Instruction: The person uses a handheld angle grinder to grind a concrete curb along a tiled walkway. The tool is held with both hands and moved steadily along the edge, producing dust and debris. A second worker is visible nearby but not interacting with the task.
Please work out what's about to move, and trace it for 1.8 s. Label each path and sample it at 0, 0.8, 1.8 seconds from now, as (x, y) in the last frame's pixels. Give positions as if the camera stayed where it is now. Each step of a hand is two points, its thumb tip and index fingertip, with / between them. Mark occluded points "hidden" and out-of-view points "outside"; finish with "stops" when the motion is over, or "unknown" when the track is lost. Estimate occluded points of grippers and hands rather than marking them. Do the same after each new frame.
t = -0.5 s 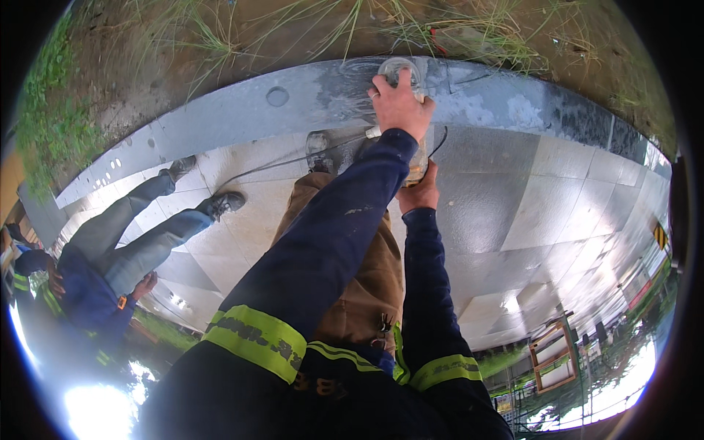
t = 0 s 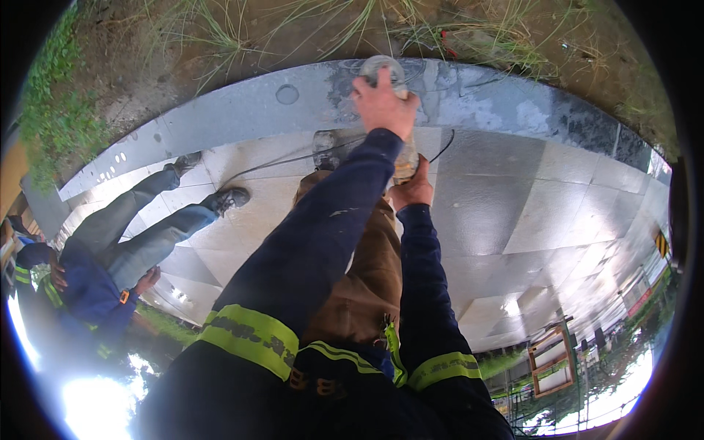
handheld corded angle grinder: (394, 121) (390, 124) (359, 120)
left hand: (410, 96)/(385, 68) (405, 102)/(378, 73) (369, 93)/(341, 70)
right hand: (394, 179)/(416, 153) (395, 185)/(413, 155) (371, 180)/(387, 148)

